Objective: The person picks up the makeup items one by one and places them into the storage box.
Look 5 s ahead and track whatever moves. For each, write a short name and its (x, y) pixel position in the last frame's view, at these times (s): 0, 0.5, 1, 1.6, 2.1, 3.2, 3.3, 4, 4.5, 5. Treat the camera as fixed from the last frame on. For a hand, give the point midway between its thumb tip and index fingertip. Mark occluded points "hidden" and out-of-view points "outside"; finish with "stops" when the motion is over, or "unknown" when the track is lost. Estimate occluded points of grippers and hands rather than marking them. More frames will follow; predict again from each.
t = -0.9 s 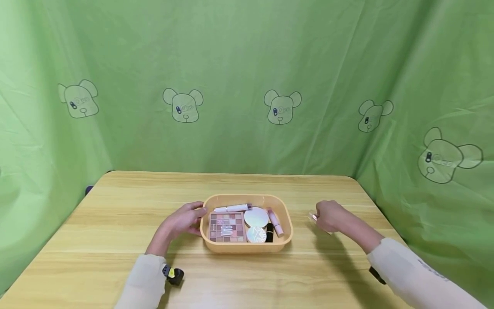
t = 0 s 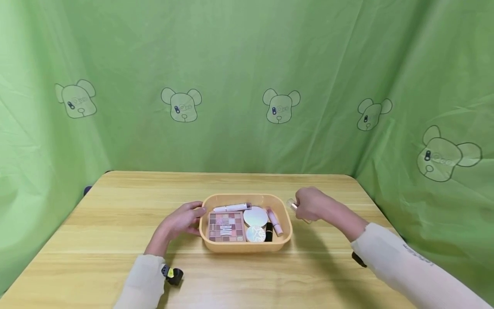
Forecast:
rose-gold eyelash curler: (296, 209) (282, 206) (275, 215) (270, 221) (269, 223) (275, 233) (276, 234) (274, 229) stops
right hand: (313, 213) (299, 209) (285, 210) (282, 218) (279, 221) (284, 227) (284, 226) (283, 215) (294, 201) (295, 202)

